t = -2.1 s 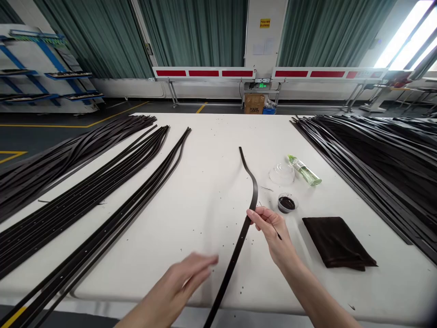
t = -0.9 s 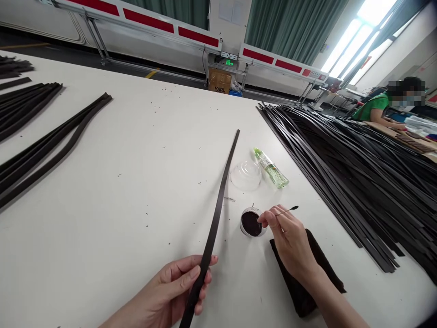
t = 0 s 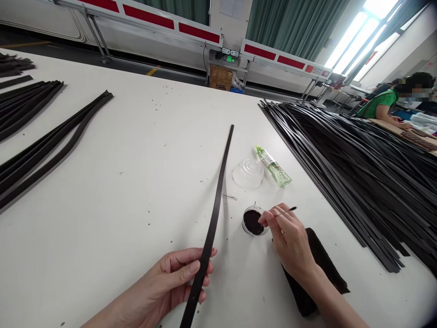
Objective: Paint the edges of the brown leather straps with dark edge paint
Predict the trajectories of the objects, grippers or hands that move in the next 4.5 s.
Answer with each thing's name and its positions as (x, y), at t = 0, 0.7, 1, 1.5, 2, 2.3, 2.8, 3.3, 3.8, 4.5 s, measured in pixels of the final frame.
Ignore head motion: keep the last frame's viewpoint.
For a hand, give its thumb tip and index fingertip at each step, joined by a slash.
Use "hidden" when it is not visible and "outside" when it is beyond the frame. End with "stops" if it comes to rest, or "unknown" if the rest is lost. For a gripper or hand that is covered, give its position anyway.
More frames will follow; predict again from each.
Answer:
dark brown leather strap: (210, 237) (215, 245) (216, 248) (216, 248) (216, 249) (216, 248) (217, 248) (217, 248) (215, 248) (212, 264)
thin metal paint applicator: (278, 215) (264, 249) (263, 261) (259, 263) (257, 265) (256, 270) (255, 272) (253, 274) (264, 270) (269, 227)
left hand: (204, 263)/(214, 255) (213, 269)/(222, 252) (214, 273)/(222, 256) (214, 274)/(221, 258) (215, 274)/(222, 261) (216, 273)/(223, 260) (215, 272)/(222, 260) (216, 273)/(222, 261) (213, 272)/(222, 256) (209, 289)/(216, 276)
right hand: (269, 216)/(263, 229) (261, 247)/(244, 262) (249, 261)/(231, 269) (244, 263)/(226, 271) (242, 263)/(223, 272) (239, 265)/(221, 274) (239, 267)/(222, 275) (238, 266)/(220, 276) (252, 263)/(230, 266) (258, 213)/(249, 197)

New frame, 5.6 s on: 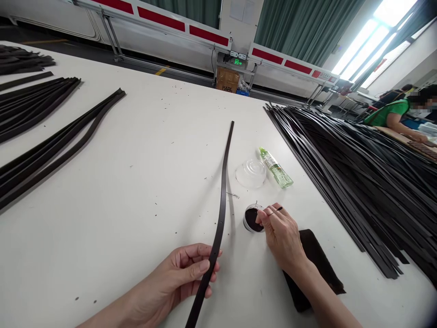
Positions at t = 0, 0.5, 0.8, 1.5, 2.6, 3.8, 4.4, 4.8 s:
dark brown leather strap: (218, 237) (218, 241) (217, 243) (219, 244) (219, 244) (216, 247) (218, 242) (220, 239)
thin metal paint applicator: (269, 214) (276, 232) (261, 262) (258, 266) (255, 267) (253, 258) (279, 215) (270, 214)
left hand: (213, 261)/(219, 258) (215, 268)/(220, 257) (215, 270)/(221, 257) (217, 272)/(223, 260) (216, 269)/(226, 258) (211, 271)/(214, 264) (214, 271)/(219, 263) (216, 269)/(221, 263)
right hand: (262, 213)/(261, 228) (272, 229)/(256, 245) (248, 261)/(231, 270) (243, 262)/(226, 272) (240, 262)/(222, 270) (226, 241)/(237, 241) (273, 212)/(264, 223) (264, 213)/(259, 226)

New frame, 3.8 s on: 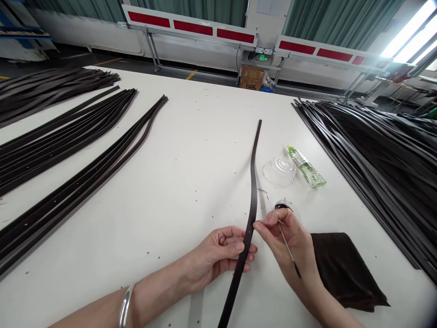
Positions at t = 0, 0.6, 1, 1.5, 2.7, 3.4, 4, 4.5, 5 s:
thin metal paint applicator: (285, 241) (311, 208) (301, 207) (318, 207) (294, 250) (290, 254) (288, 257) (290, 255) (301, 249)
left hand: (247, 246)/(248, 242) (250, 247)/(252, 242) (250, 246)/(254, 243) (252, 245)/(254, 242) (251, 251)/(252, 245) (253, 250)/(255, 246) (253, 250)/(255, 247) (253, 249)/(254, 246) (250, 247)/(253, 242)
right hand: (260, 224)/(270, 226) (305, 204)/(294, 215) (294, 205)/(289, 217) (314, 202)/(300, 215) (281, 247)/(266, 252) (276, 247)/(261, 253) (275, 250)/(260, 257) (276, 248)/(261, 254) (295, 238)/(280, 237)

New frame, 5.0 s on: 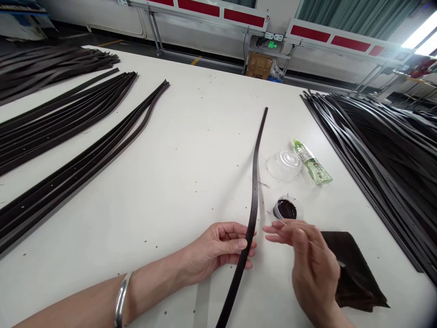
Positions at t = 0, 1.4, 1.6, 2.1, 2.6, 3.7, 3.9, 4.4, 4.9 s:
thin metal paint applicator: (304, 248) (304, 204) (302, 204) (320, 215) (304, 251) (295, 253) stops
right hand: (298, 236)/(282, 234) (298, 203)/(293, 214) (296, 203)/(292, 215) (321, 212)/(301, 223) (287, 245)/(272, 249) (280, 245)/(265, 251) stops

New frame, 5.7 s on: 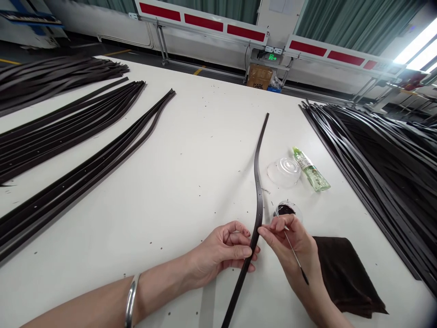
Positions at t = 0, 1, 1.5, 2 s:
dark brown leather strap: (257, 226) (255, 226) (277, 262) (279, 257)
thin metal paint applicator: (292, 249) (284, 280) outside (326, 320)
left hand: (254, 253)/(248, 238) (257, 243)/(251, 227) unknown
right hand: (265, 230)/(278, 231) (258, 279)/(265, 288) (283, 307)/outside (283, 289)/(301, 310)

